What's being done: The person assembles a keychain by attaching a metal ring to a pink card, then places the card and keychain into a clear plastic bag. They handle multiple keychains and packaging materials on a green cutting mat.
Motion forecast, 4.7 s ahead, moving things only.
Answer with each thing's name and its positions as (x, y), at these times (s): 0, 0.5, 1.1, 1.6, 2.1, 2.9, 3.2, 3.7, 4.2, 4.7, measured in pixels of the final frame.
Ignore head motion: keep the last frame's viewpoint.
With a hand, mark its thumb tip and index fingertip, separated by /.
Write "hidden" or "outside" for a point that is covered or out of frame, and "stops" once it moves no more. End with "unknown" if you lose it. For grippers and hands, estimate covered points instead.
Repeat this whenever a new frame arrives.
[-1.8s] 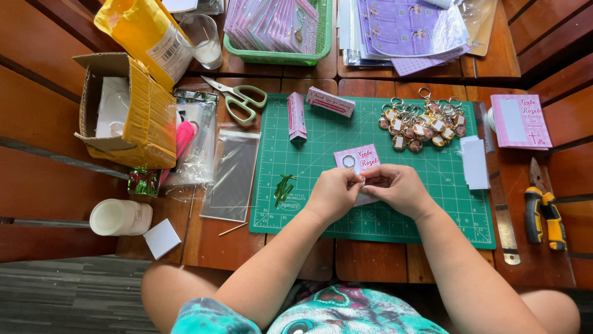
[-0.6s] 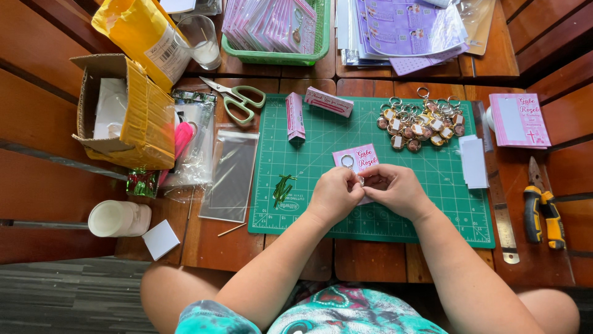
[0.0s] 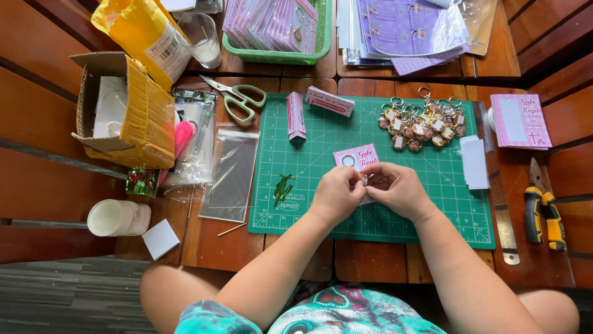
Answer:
pink printed card: (358, 169) (358, 169) (358, 169) (358, 169) (358, 169) (363, 172) (365, 166) (367, 165) (365, 165) (355, 145)
metal keychain with round pendant: (357, 173) (358, 171) (357, 171) (358, 172) (357, 174) (360, 172) (358, 168) (359, 168) (357, 167) (345, 150)
left hand: (360, 184)/(359, 184) (357, 180)/(358, 179) (351, 177)/(350, 177) (68, 98)/(78, 109) (268, 129)/(266, 134) (352, 166)/(351, 166) (348, 157)/(356, 161) (347, 155)/(355, 158) (346, 155)/(354, 158) (331, 143)/(339, 143)
right hand: (363, 190)/(361, 171) (366, 188)/(364, 169) (364, 188)/(362, 167) (365, 191)/(360, 172) (364, 194)/(362, 174) (364, 195)/(363, 177) (365, 194)/(354, 178) (365, 194)/(359, 183) (364, 194)/(359, 184) (379, 159)/(377, 155)

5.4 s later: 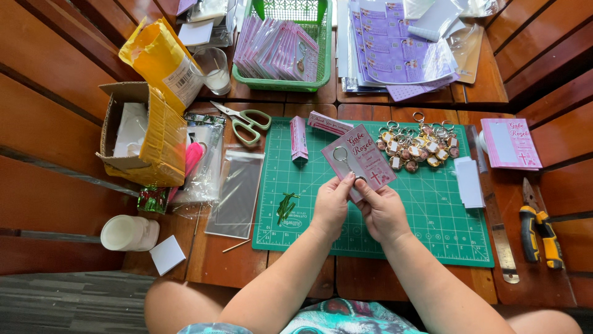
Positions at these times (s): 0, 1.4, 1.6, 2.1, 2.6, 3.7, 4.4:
pink printed card: (359, 163) (360, 161) (359, 163) (374, 167) (374, 171) (411, 151) (417, 152)
metal keychain with round pendant: (349, 167) (350, 161) (349, 164) (365, 174) (369, 181) (403, 159) (412, 162)
clear plastic bag: (234, 194) (234, 194) (234, 194) (234, 194) (234, 194) (361, 186) (365, 186)
left hand: (355, 169)/(360, 176) (367, 174)/(356, 182) (365, 177)/(353, 190) (288, 157)/(278, 162) (237, 166)/(224, 166) (350, 158)/(343, 164) (360, 161)/(360, 168)
right hand: (356, 178)/(357, 179) (372, 185)/(371, 189) (373, 182)/(371, 187) (387, 176)/(391, 171) (394, 179)/(396, 173) (425, 160)/(433, 151) (436, 159)/(447, 142)

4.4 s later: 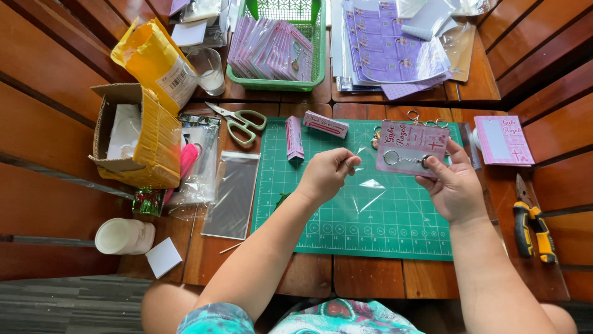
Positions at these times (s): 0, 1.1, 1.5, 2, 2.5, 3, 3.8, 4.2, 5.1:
pink printed card: (412, 149) (395, 165) (397, 165) (396, 166) (396, 166) (398, 164) (382, 170) (379, 168) (374, 171)
metal keychain with round pendant: (408, 160) (397, 176) (399, 177) (398, 178) (400, 178) (402, 176) (384, 181) (381, 180) (378, 179)
left hand: (356, 159)/(357, 166) (356, 160)/(357, 158) (357, 160)/(356, 160) (360, 162)/(357, 163) (359, 164)/(358, 165) (359, 165)/(358, 166) (360, 170)/(358, 164) (359, 167)/(360, 151) (368, 167)/(367, 160)
right hand: (432, 156)/(442, 138) (418, 169)/(426, 134) (420, 170)/(429, 134) (418, 172)/(424, 138) (422, 171)/(427, 137) (422, 165)/(426, 131) (399, 173)/(400, 138) (398, 171)/(396, 137) (391, 163)/(392, 141)

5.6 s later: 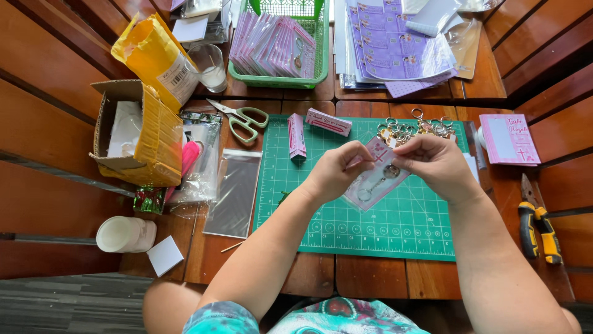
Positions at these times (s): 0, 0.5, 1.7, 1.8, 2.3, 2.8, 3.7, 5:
pink printed card: (373, 174) (368, 180) (361, 190) (361, 188) (360, 191) (358, 193) (358, 189) (355, 197)
metal keychain with round pendant: (377, 184) (367, 190) (371, 194) (371, 193) (368, 194) (367, 196) (367, 191) hidden
clear plastic bag: (372, 177) (366, 183) (360, 194) (360, 193) (358, 196) (356, 197) (357, 194) (354, 200)
left hand: (372, 165)/(372, 160) (375, 150)/(374, 145) (364, 136)/(374, 138) (364, 141)/(371, 143) (356, 138)/(367, 142) (357, 139)/(367, 144) (347, 137)/(358, 140) (359, 159)/(372, 166)
right hand: (391, 161)/(395, 150) (380, 167)/(378, 165) (376, 168)/(378, 160) (375, 165)/(379, 159) (384, 168)/(384, 165) (383, 175)/(381, 169) (377, 165)/(376, 163) (368, 168)/(369, 161)

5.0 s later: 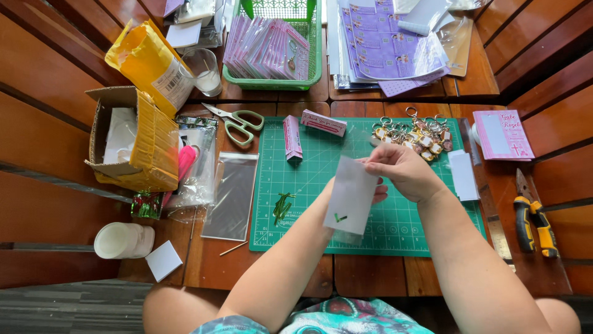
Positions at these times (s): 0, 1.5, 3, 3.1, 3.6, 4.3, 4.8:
left hand: (355, 158)/(369, 165) (355, 163)/(359, 153) (344, 162)/(348, 153) (344, 162)/(348, 152) (344, 162)/(348, 153) (349, 163)/(353, 147) (342, 167)/(349, 162)
right hand: (364, 167)/(365, 160) (359, 151)/(358, 153) (482, 173)/(472, 166) (480, 176)/(473, 166) (456, 183)/(474, 166) (389, 164)/(389, 152) (367, 165)/(366, 160)

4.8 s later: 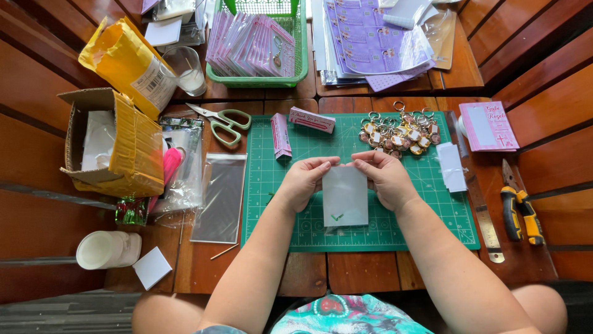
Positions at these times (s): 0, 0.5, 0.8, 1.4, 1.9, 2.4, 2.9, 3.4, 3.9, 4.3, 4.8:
pink printed card: (345, 196) (346, 198) (350, 199) (356, 202) (356, 207) (354, 208) (350, 211) (350, 190) (346, 183) (349, 179) (352, 179)
clear plastic bag: (345, 199) (346, 201) (350, 202) (357, 207) (357, 213) (355, 213) (351, 216) (349, 193) (345, 185) (347, 182) (352, 182)
left hand: (330, 165)/(337, 159) (330, 165)/(335, 162) (332, 168)/(335, 161) (325, 172)/(332, 166) (321, 179)/(329, 175) (320, 180)/(327, 177) (319, 179)/(325, 180) (334, 177)/(326, 145) (353, 170)/(343, 163) (345, 179)/(325, 136) (344, 178)/(343, 147)
right hand: (355, 161)/(354, 156) (358, 165)/(359, 162) (364, 169)/(363, 160) (374, 173)/(369, 167) (374, 178)/(370, 175) (373, 179)/(368, 176) (371, 180)/(367, 180) (364, 165)/(374, 158) (352, 161)/(359, 162) (364, 160)/(371, 152) (358, 168)/(359, 153)

